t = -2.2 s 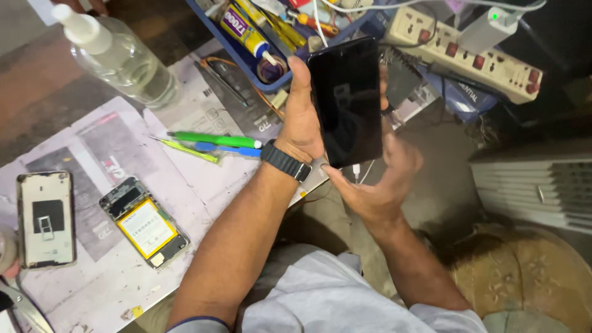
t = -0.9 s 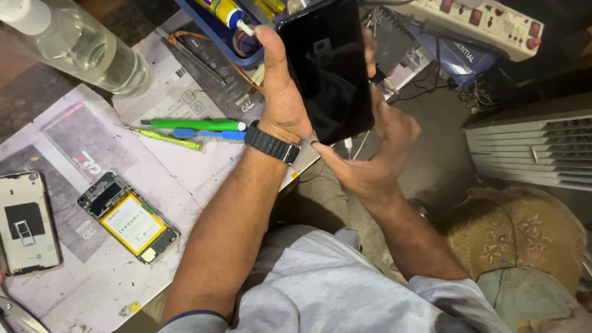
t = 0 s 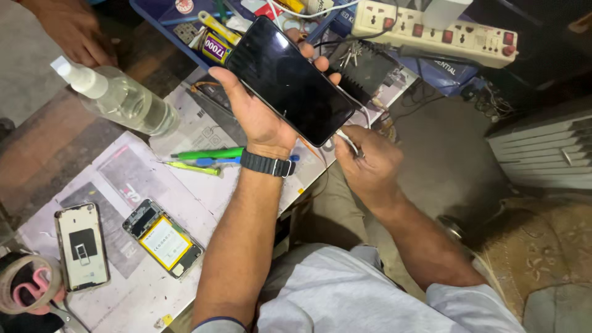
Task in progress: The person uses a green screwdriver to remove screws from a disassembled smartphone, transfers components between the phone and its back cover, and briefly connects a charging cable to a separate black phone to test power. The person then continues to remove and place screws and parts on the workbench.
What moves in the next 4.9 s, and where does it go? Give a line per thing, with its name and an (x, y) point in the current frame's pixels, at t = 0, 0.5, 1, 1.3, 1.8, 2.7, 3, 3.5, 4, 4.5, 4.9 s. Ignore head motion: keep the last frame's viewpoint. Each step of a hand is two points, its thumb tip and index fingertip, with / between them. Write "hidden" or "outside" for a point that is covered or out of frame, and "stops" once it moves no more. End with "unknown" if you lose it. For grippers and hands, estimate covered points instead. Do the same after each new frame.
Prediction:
black smartphone: (290, 80) (286, 82) (281, 78) (277, 80) (280, 83) (272, 83) (270, 73) (274, 72) (278, 70) (285, 70) (273, 73)
white charging cable: (364, 116) (368, 113) (364, 106) (364, 106) (364, 108) (346, 107) (349, 114) (357, 127) (357, 127) (357, 127) (342, 111)
left hand: (205, 71)/(293, 34) (207, 73)/(285, 36) (204, 66)/(237, 12) (197, 66)/(230, 15) (198, 65)/(234, 17) (199, 72)/(254, 22) (207, 64)/(270, 19) (210, 64)/(274, 21) (215, 62)/(288, 24) (223, 60)/(295, 21) (212, 70)/(285, 29)
right hand: (336, 137)/(343, 129) (336, 138)/(343, 131) (331, 138)/(336, 128) (328, 138)/(331, 129) (327, 137)/(331, 128) (329, 131)/(323, 139) (343, 146)/(353, 137) (230, 302)/(219, 267) (226, 287)/(219, 261) (244, 260)/(242, 248) (326, 131)/(331, 129)

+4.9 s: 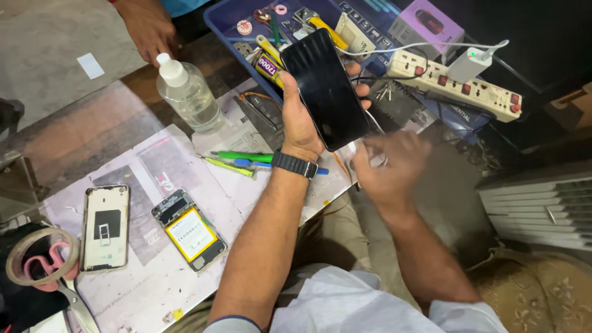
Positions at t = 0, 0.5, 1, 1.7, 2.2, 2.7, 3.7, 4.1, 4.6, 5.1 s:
black smartphone: (325, 90) (324, 88) (331, 93) (355, 38) outside hidden hidden hidden hidden hidden
white charging cable: (379, 131) (379, 132) (378, 135) (376, 138) (336, 124) (388, 109) stops
yellow-green precision screwdriver: (228, 166) (228, 166) (228, 166) (228, 166) (228, 166) (228, 166) (212, 165) (206, 154) (122, 180) (112, 142)
left hand: (275, 76)/(342, 58) (274, 73)/(340, 54) (274, 75)/(345, 56) (294, 76)/(332, 58) (318, 257)/(310, 220) outside (110, 283)/(93, 274) (119, 190)/(104, 197) (98, 208)/(95, 203) (110, 207)/(110, 213)
right hand: (360, 147)/(366, 145) (341, 157)/(360, 148) (349, 161)/(381, 136) (367, 80)/(387, 39) (344, 18)/outside (339, 43)/(353, 23) (249, 162)/(251, 150) (240, 152)/(243, 147) (187, 173)/(181, 164) (156, 125)/(141, 122)

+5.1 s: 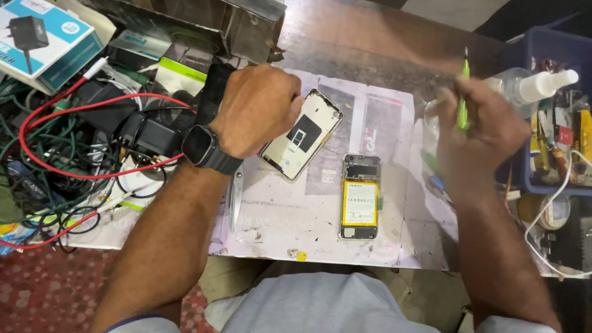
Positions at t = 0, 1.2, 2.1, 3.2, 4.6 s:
yellow-green precision screwdriver: (463, 94) (315, 92) (442, 115) (434, 120) (440, 137)
left hand: (301, 99)/(290, 101) (279, 111)/(275, 111) (359, 141)/(363, 128) (361, 140)/(359, 139) (362, 146)/(359, 142)
right hand: (449, 91)/(454, 81) (335, 107)/(346, 87) (457, 128)/(483, 118) (442, 131)/(459, 120) (440, 158)/(466, 147)

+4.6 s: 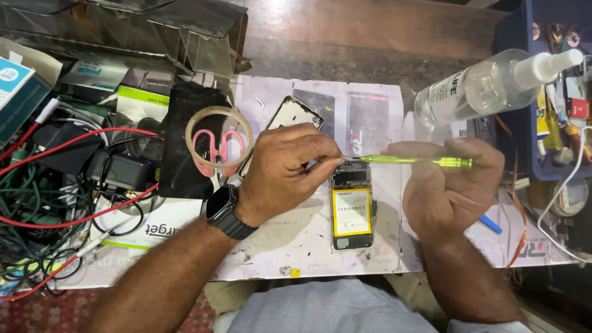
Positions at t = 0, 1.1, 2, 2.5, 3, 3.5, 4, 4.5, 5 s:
yellow-green precision screwdriver: (413, 160) (394, 159) (364, 171) (361, 171) (349, 175) (350, 174) stops
left hand: (338, 160)/(333, 157) (333, 159)/(327, 153) (303, 144)/(302, 139) (305, 141)/(301, 137) (314, 220)/(326, 207) (316, 221)/(321, 218) (315, 226)/(329, 217) (307, 228)/(330, 211) (308, 234)/(331, 210)
right hand: (425, 164)/(452, 151) (401, 157)/(428, 145) (362, 169)/(379, 150) (362, 167)/(377, 148) (353, 184)/(361, 162) (359, 177)/(357, 153) (357, 170)/(358, 152) (355, 173)/(356, 153) (352, 180)/(356, 160)

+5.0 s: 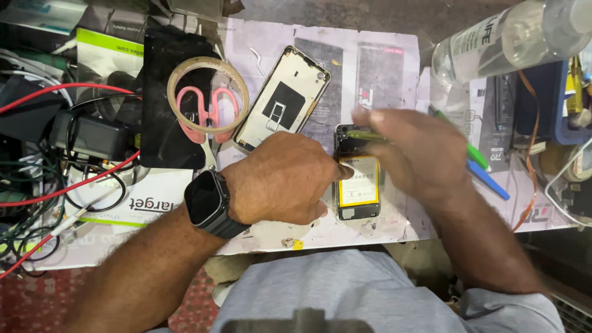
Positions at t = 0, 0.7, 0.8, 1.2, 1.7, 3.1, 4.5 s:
yellow-green precision screwdriver: (364, 136) (356, 131) (357, 140) (370, 127) hidden (393, 89) (439, 54)
left hand: (315, 205)/(340, 179) (315, 207)/(341, 178) (318, 209)/(346, 177) (318, 207)/(346, 173) (315, 199)/(343, 169) (252, 84)/(256, 75) (260, 95)/(263, 88)
right hand: (368, 147)/(377, 124) (371, 129)/(361, 117) (372, 136)/(370, 118) (374, 133)/(378, 108) (361, 112)/(354, 102) (386, 82)/(411, 64) (429, 47)/(461, 25)

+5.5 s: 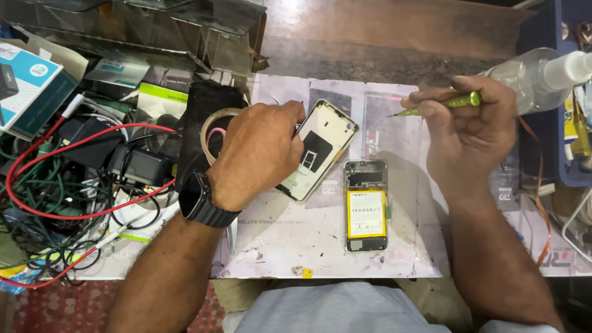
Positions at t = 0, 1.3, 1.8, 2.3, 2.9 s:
yellow-green precision screwdriver: (439, 105) (397, 133) (410, 129) (426, 120) (473, 108)
cream phone back cover: (316, 150) (300, 138) (274, 123) (275, 123) (313, 146)
left hand: (296, 134)/(299, 120) (295, 126)/(296, 107) (242, 96)/(241, 111) (251, 80)/(251, 97) (292, 127)/(298, 101)
right hand: (431, 100)/(459, 89) (390, 129)/(405, 117) (410, 121)/(419, 107) (434, 109)/(444, 102) (491, 110)/(509, 75)

